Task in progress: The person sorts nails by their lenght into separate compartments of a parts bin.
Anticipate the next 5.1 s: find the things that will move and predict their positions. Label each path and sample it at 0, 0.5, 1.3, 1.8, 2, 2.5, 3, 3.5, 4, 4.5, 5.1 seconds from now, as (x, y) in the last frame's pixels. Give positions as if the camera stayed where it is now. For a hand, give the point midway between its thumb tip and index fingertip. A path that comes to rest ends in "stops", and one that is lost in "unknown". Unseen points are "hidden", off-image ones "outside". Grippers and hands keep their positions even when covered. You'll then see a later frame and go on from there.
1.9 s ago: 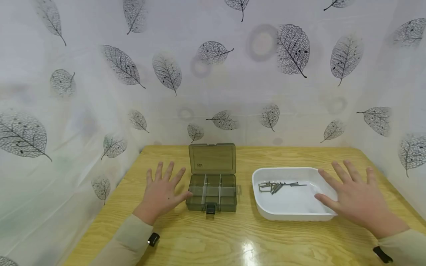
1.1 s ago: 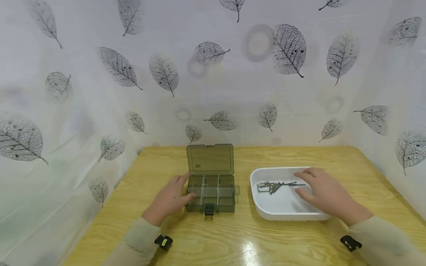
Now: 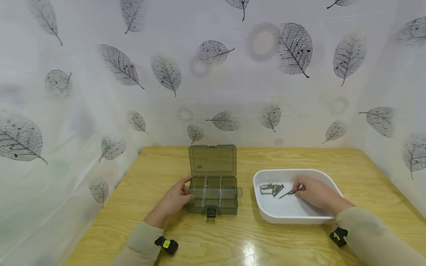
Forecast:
long metal nail: (298, 190) (294, 193) (276, 185) (241, 188) (236, 188) (230, 191) (226, 203) stops
right hand: (295, 194) (295, 195) (276, 187) (243, 191) (236, 191) (229, 194) (235, 194) (266, 188) (297, 192) (303, 195) (303, 192)

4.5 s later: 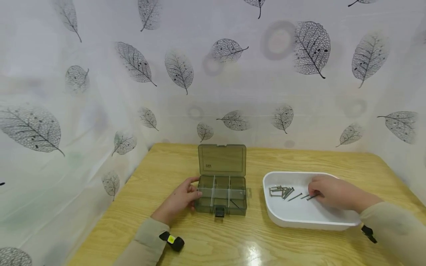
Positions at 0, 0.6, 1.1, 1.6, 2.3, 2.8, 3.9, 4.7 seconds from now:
long metal nail: (312, 197) (308, 195) (305, 193) (286, 188) (247, 190) (237, 191) (235, 203) (235, 203)
right hand: (315, 199) (315, 196) (305, 193) (287, 189) (248, 192) (238, 193) (258, 190) (299, 193)

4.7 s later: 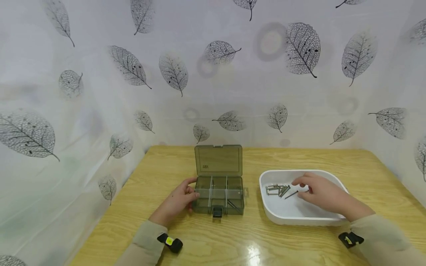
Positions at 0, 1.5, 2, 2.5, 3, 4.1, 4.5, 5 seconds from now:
metal nail: hidden (303, 197) (295, 193) (272, 189) (246, 182) (236, 194) stops
right hand: (295, 191) (308, 200) (295, 194) (275, 190) (246, 183) (241, 182) (260, 185) (287, 188)

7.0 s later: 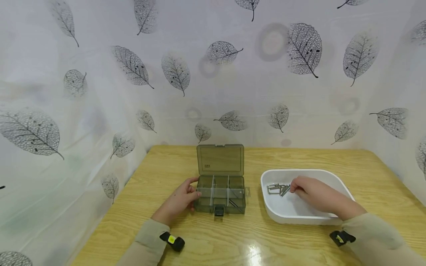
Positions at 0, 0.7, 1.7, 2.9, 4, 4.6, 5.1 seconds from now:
metal nail: (292, 188) (258, 183) (234, 177) hidden hidden hidden hidden
metal nail: hidden hidden hidden hidden (287, 191) (287, 194) (291, 202)
right hand: (292, 193) (261, 184) (236, 180) (260, 182) (294, 192) (294, 196) (299, 203)

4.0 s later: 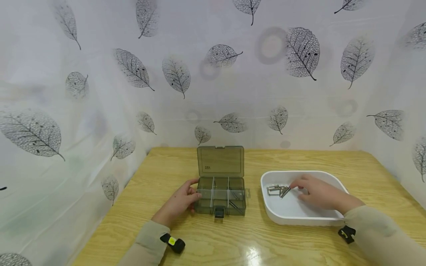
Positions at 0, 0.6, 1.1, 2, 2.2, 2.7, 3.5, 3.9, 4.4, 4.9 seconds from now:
metal nail: (286, 192) (287, 195) (290, 203) (294, 196) (286, 191) (265, 184) (241, 181) hidden hidden hidden
right hand: (293, 193) (294, 197) (299, 204) (295, 197) (291, 193) (271, 187) (242, 183) (242, 182) (253, 184) (275, 187)

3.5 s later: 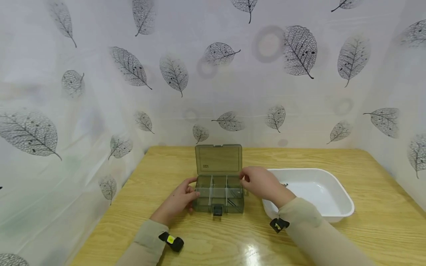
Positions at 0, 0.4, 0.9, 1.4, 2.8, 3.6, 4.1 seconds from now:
long metal nail: hidden hidden hidden hidden (285, 200) (281, 192) (264, 189)
right hand: (240, 181) (240, 181) (251, 182) (273, 185) (293, 200) (285, 193) (268, 192)

